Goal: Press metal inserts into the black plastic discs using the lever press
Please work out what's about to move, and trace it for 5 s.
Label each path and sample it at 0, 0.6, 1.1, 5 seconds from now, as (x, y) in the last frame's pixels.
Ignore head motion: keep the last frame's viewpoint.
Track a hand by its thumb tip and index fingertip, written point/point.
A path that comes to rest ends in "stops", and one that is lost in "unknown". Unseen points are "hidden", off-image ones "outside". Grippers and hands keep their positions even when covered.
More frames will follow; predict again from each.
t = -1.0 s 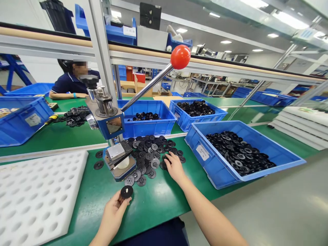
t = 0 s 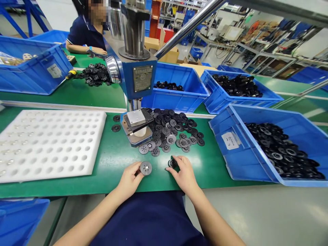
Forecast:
press lever with red knob: (192, 25) (192, 25) (192, 25) (169, 111)
black disc with metal insert: (146, 168) (141, 170) (141, 172) (129, 115)
black plastic disc with hub: (173, 163) (146, 170) (143, 173) (131, 114)
left hand: (145, 170)/(146, 171) (142, 171)/(148, 168) (142, 172)/(147, 169) (136, 112)/(133, 107)
right hand: (168, 165)/(170, 157) (141, 176)/(143, 164) (139, 178)/(142, 167) (208, 128)/(205, 122)

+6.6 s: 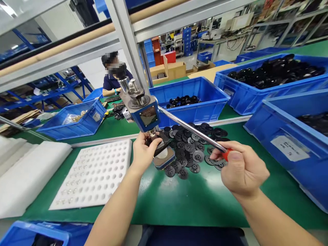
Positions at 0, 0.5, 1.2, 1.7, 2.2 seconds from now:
press lever with red knob: (195, 131) (197, 130) (200, 129) (199, 125) (211, 35)
black disc with metal insert: (151, 141) (155, 142) (157, 138) (157, 137) (168, 180)
black plastic disc with hub: (151, 139) (154, 140) (157, 136) (157, 135) (170, 179)
left hand: (159, 138)/(155, 134) (165, 138)/(158, 137) (165, 134)/(158, 134) (163, 136)/(159, 134) (162, 171)/(168, 178)

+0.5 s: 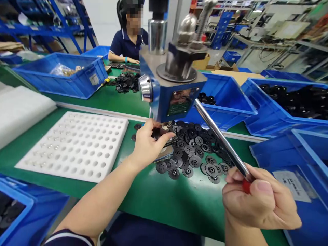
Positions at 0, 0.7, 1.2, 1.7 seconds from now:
press lever with red knob: (215, 138) (217, 138) (223, 134) hidden
black disc with metal insert: (157, 133) (161, 130) (161, 128) (165, 186)
black plastic disc with hub: (158, 131) (162, 128) (162, 126) (167, 186)
left hand: (172, 133)/(163, 129) (172, 128)/(164, 126) (169, 129)/(164, 126) (162, 176)/(164, 182)

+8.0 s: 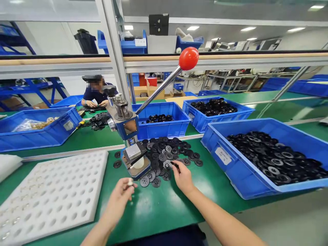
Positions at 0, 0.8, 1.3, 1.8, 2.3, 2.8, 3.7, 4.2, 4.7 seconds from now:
small metal insert: hidden (150, 190) (144, 186) (138, 181) (140, 183) (143, 183) (144, 185) (138, 185) (143, 188)
flat black plastic disc: (168, 165) (149, 191) (144, 190) (138, 184) (139, 184) (143, 184) (144, 187) (139, 187) (143, 189)
black plastic disc with hub: hidden hidden hidden hidden (184, 153) (181, 151) (173, 178) (161, 201) (164, 200)
right hand: (173, 166)/(171, 162) (156, 188)/(150, 181) (152, 203)/(143, 185) (174, 156)/(177, 146) (181, 155)/(183, 149) (177, 152)/(179, 146) (169, 178)/(168, 177) (158, 213)/(159, 193) (163, 206)/(160, 194)

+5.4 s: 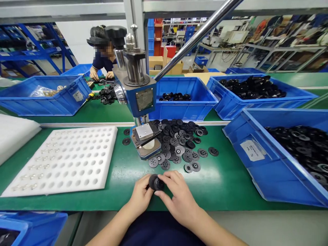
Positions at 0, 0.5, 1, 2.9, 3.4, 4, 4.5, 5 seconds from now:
press lever with red knob: (197, 38) (197, 38) (197, 38) (197, 38) (214, 66) (211, 111) (205, 115) (196, 122)
small metal insert: (153, 179) (156, 188) (155, 188) (140, 121) (144, 120) (146, 122) stops
flat black plastic disc: (153, 182) (154, 187) (153, 186) (139, 125) (143, 124) (145, 126) stops
black plastic disc with hub: (159, 184) (156, 188) (154, 187) (140, 122) (143, 122) (145, 123) (144, 126) (144, 126)
left hand: (156, 182)/(159, 184) (157, 187)/(161, 187) (155, 185)/(161, 185) (148, 123)/(145, 120) (150, 126)/(149, 124) (151, 127)/(152, 126) (149, 126)/(148, 128) (150, 126)/(147, 127)
right hand: (159, 188)/(158, 177) (155, 193)/(154, 183) (154, 190)/(153, 183) unknown

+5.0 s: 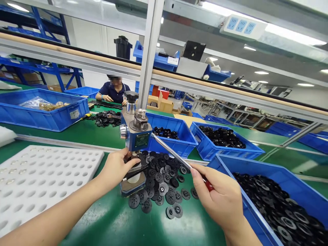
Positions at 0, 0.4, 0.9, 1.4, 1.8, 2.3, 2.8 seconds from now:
press lever with red knob: (179, 159) (176, 160) (172, 156) (173, 158) (177, 159) (174, 162) (193, 114)
small metal insert: (134, 154) (134, 154) hidden hidden hidden hidden (126, 190)
flat black plastic disc: (132, 159) (133, 158) (135, 157) (137, 157) (139, 158) (137, 157) (127, 195)
black plastic disc with hub: (133, 156) (133, 156) (135, 155) (137, 154) (139, 156) (138, 155) (128, 193)
left hand: (139, 157)/(135, 158) (139, 158)/(136, 158) (140, 156)/(138, 158) (141, 156)/(139, 158) (145, 157)/(140, 158) (141, 156)/(136, 158) (135, 191)/(135, 190)
right hand: (193, 169)/(187, 165) (194, 175)/(188, 173) (183, 173)/(177, 171) (179, 172)/(179, 176) (184, 174)/(181, 175) (187, 175)/(182, 177) (156, 229)/(160, 187)

